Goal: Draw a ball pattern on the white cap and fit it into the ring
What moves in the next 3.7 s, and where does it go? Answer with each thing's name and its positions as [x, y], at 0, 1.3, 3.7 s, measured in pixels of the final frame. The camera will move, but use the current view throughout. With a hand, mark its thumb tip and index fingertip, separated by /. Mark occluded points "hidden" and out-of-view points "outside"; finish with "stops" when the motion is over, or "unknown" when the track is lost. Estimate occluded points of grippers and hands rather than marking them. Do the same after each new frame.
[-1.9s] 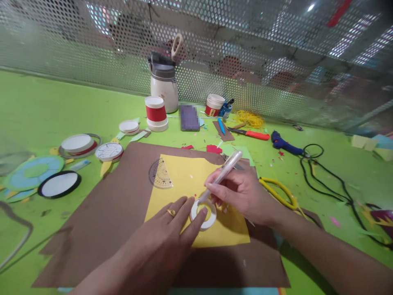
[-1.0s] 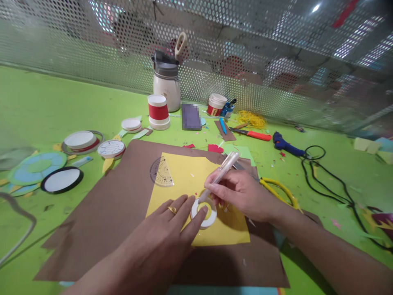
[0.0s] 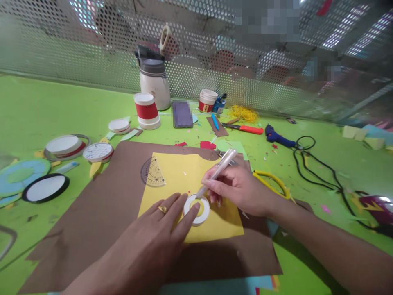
white pen: [217, 173] [228, 178] [231, 194]
left hand: [174, 226]/[198, 207] [188, 231]/[199, 208] unknown
right hand: [201, 185]/[203, 190] [207, 188]/[211, 193] [216, 194]/[211, 184]

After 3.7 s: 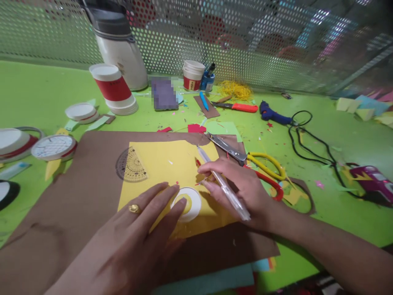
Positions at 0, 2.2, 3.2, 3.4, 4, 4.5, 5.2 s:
white pen: [223, 184] [193, 191] [218, 182] [233, 176] [208, 190] [201, 196] [195, 197]
white round cap: [186, 205] [182, 197] [186, 208] [187, 207] [186, 202] [181, 205] [181, 207]
clear plastic protractor: [130, 166] hidden [132, 172] [148, 186] [167, 207] [166, 207] [176, 211]
right hand: [206, 185]/[199, 174] [183, 213]/[178, 193] [195, 197]/[198, 174] [215, 175]/[210, 167] [193, 217]/[184, 186] [179, 225]/[185, 194] [192, 215]/[184, 192]

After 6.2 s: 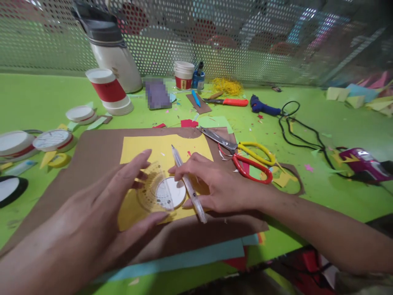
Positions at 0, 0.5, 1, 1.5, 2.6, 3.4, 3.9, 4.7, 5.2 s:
white pen: [188, 184] [187, 184] [212, 174] [209, 177] [226, 175] [215, 180] [217, 181] [219, 183] [220, 187]
clear plastic protractor: [156, 196] [149, 195] [166, 198] [171, 196] [168, 198] stops
right hand: [182, 206]/[174, 187] [171, 211]/[174, 184] [191, 187]/[191, 171] [193, 180]/[182, 172] [199, 181]/[200, 185] [191, 185]/[191, 186] [192, 186]/[191, 188] [193, 187]/[192, 189] [194, 191]/[194, 194]

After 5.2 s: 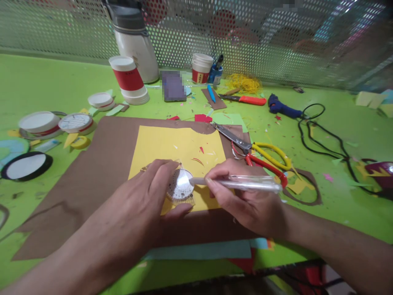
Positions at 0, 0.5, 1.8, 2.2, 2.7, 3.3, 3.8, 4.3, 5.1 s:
white pen: [235, 184] [238, 186] [194, 175] [219, 169] [204, 175] [210, 176] [210, 182] [208, 179] [240, 153]
clear plastic protractor: [179, 188] [180, 188] [149, 164] [168, 181] [168, 183] [180, 190] stops
left hand: [184, 197]/[181, 177] [183, 196]/[179, 179] [158, 181]/[129, 113] [178, 198]/[159, 138] [180, 202]/[165, 143] [183, 211]/[187, 156] [183, 213]/[189, 161] [191, 210]/[189, 162] [190, 202]/[185, 159]
right hand: [208, 184]/[206, 188] [210, 186]/[209, 191] [179, 201]/[184, 174] [198, 176]/[195, 169] [183, 198]/[184, 179] [195, 200]/[194, 179] [193, 201]/[191, 183] [191, 198]/[191, 179] [217, 154]/[206, 151]

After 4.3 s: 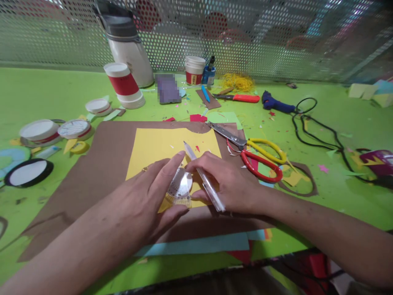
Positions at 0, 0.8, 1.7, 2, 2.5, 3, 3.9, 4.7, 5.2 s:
white pen: [204, 176] [231, 148] [225, 167] [225, 167] [226, 167] [225, 167] [228, 171] [230, 172] [221, 164]
clear plastic protractor: [179, 188] [177, 189] [177, 189] [177, 189] [177, 189] [177, 189] [177, 189] [177, 188] [170, 183]
left hand: [188, 206]/[184, 160] [187, 198]/[181, 158] [183, 201]/[179, 162] [183, 201]/[178, 163] [183, 200]/[180, 164] [184, 199]/[179, 166] [184, 204]/[181, 170] [187, 204]/[180, 173] unknown
right hand: [189, 196]/[187, 177] [209, 151]/[199, 148] [201, 170]/[203, 179] [202, 170]/[203, 180] [202, 169]/[201, 178] [203, 168]/[203, 178] [201, 173]/[203, 184] [204, 173]/[207, 186] [202, 168]/[193, 161]

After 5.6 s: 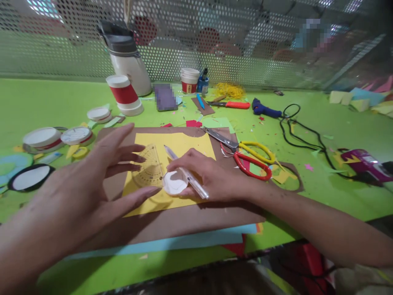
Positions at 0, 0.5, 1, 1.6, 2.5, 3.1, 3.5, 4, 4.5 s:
white pen: [186, 172] [194, 169] [193, 170] [201, 175] [191, 169] [192, 175] [196, 172] stops
clear plastic protractor: [163, 179] [156, 175] [165, 183] [175, 186] [166, 183] [168, 189] [173, 183] stops
right hand: [178, 194]/[168, 175] [181, 193]/[182, 175] [175, 198]/[181, 175] [191, 195]/[190, 177] [183, 180]/[181, 172] [185, 193]/[183, 177] [188, 187]/[186, 174] [189, 190]/[187, 176] [189, 183]/[187, 172]

